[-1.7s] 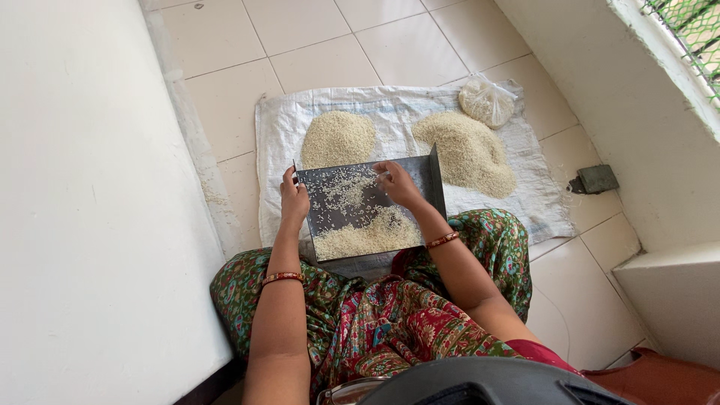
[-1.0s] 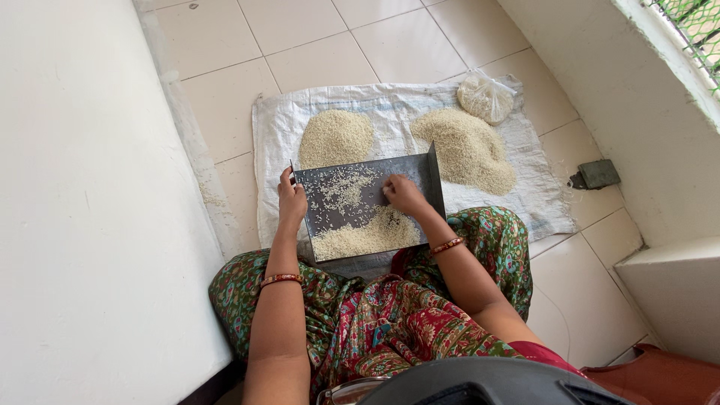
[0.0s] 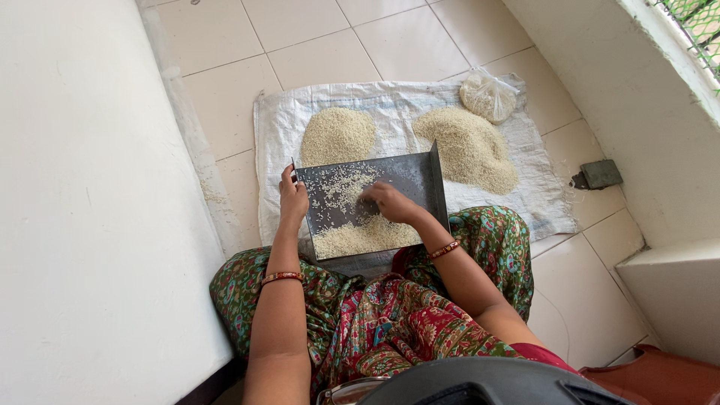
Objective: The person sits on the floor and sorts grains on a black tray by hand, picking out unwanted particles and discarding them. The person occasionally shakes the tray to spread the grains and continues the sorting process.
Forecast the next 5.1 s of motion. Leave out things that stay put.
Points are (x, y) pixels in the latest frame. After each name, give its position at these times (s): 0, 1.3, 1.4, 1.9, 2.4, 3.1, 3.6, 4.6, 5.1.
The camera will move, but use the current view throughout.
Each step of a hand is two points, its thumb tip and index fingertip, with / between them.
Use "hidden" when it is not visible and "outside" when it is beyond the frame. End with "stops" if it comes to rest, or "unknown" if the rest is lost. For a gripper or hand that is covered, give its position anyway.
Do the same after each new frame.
right hand: (376, 200)/(361, 200) (376, 210)/(371, 218) (370, 212)/(364, 221) (394, 175)/(382, 169) (400, 173)/(393, 166) (366, 175)/(357, 171) (396, 172)/(387, 166) (370, 182)/(380, 152) (335, 219)/(334, 170)

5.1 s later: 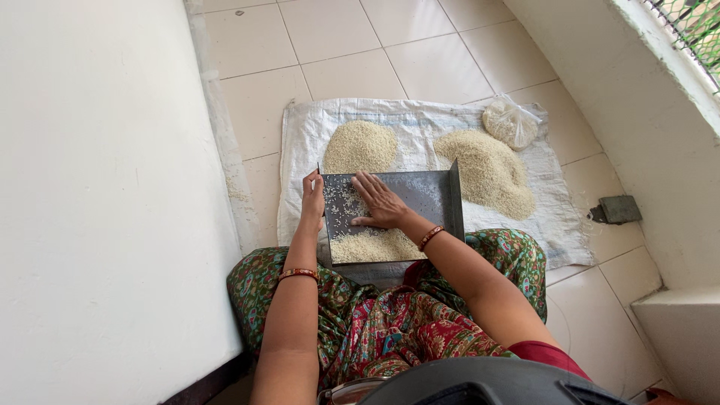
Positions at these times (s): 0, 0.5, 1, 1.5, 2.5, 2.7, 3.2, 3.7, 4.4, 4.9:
black metal tray: (391, 217) (389, 219) (391, 220) (387, 222) (429, 191) (383, 198) (393, 193) (411, 195) (372, 201) (400, 204)
left hand: (319, 177)/(319, 172) (316, 178)/(313, 174) (323, 197)/(314, 170) (326, 197)/(309, 174) (355, 189)/(346, 188) (304, 188)/(300, 189) (319, 191)/(307, 188) (344, 193)/(330, 190) (300, 198)/(286, 198) (353, 205)/(327, 202)
right hand: (353, 224)/(356, 177) (319, 209)/(321, 178) (326, 153)/(338, 164) (404, 150)/(405, 145) (493, 185)/(498, 164) (448, 206)/(457, 173) (456, 199)/(463, 168) (474, 194)/(477, 172) (443, 211)/(449, 180) (458, 199)/(465, 176)

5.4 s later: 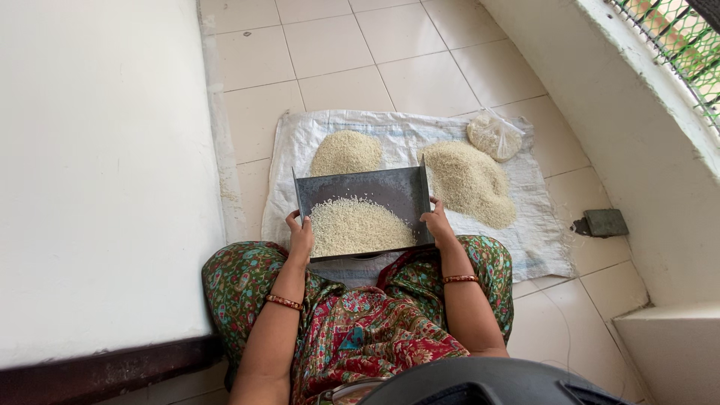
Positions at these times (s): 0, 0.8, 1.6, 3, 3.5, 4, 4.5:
left hand: (306, 219)/(298, 214) (316, 214)/(314, 212) (318, 195)/(305, 181) (306, 183)/(301, 169) stops
right hand: (421, 217)/(429, 198) (425, 216)/(423, 211) (424, 209)/(427, 193) (336, 193)/(324, 190) (328, 217)/(332, 213) (331, 216)/(340, 214) (306, 183)/(306, 179)

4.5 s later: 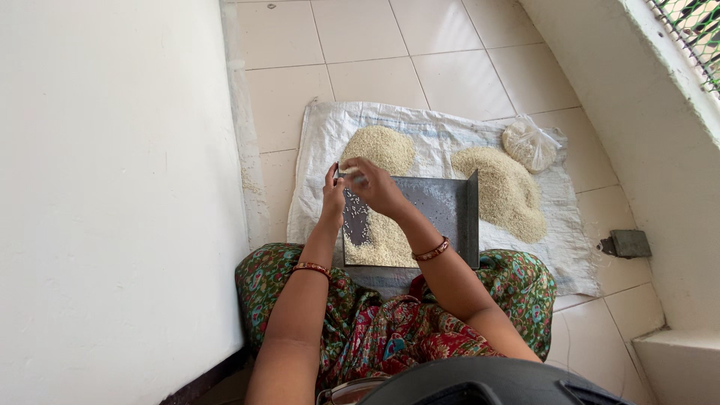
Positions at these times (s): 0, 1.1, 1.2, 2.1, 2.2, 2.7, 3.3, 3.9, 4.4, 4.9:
right hand: (351, 181)/(350, 175) (384, 188)/(377, 184) (389, 186)/(384, 182) (380, 234)/(380, 238) (382, 216)/(380, 221) (378, 205)/(365, 200) (379, 195)/(372, 197) (373, 201)/(376, 202) (361, 192)/(359, 187) (392, 192)/(389, 194)

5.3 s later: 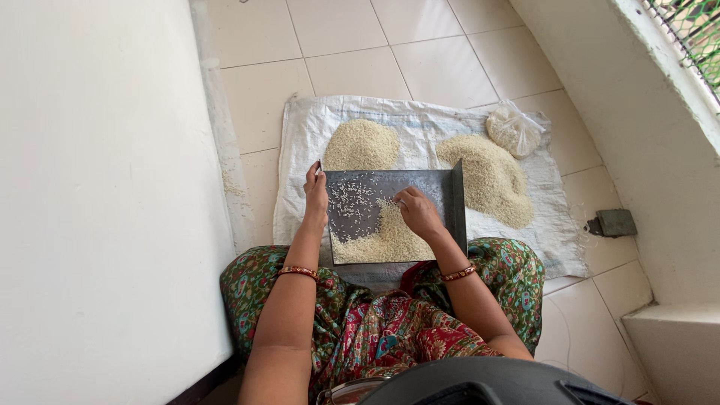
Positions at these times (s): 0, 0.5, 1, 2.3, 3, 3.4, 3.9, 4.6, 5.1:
right hand: (402, 203)/(397, 201) (381, 211)/(375, 204) (385, 198)/(376, 201) (388, 238)/(383, 234) (412, 194)/(405, 189) (413, 202)/(410, 198) (390, 201)/(395, 202) (384, 202)/(387, 203) (384, 201)/(387, 203)

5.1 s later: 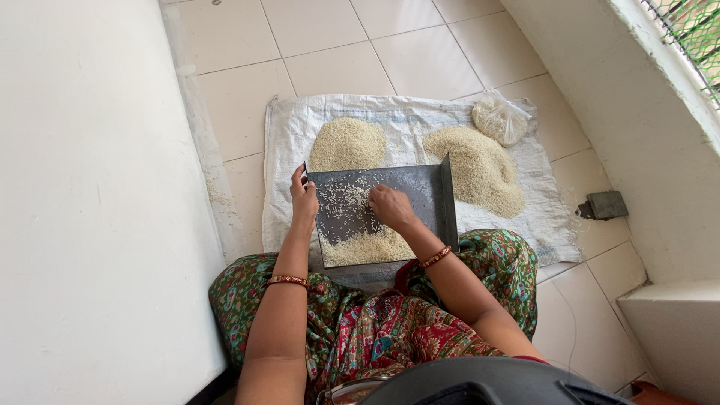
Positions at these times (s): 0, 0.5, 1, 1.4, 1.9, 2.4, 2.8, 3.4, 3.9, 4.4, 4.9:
right hand: (372, 200)/(376, 202) (373, 189)/(379, 193) (370, 190)/(374, 190) (364, 194)/(369, 196) (371, 188)/(376, 190) (377, 188)/(386, 191) (417, 187)/(415, 189) (432, 191)/(425, 191) (384, 237)/(386, 235) (387, 195)/(379, 194) (398, 195)/(393, 191)

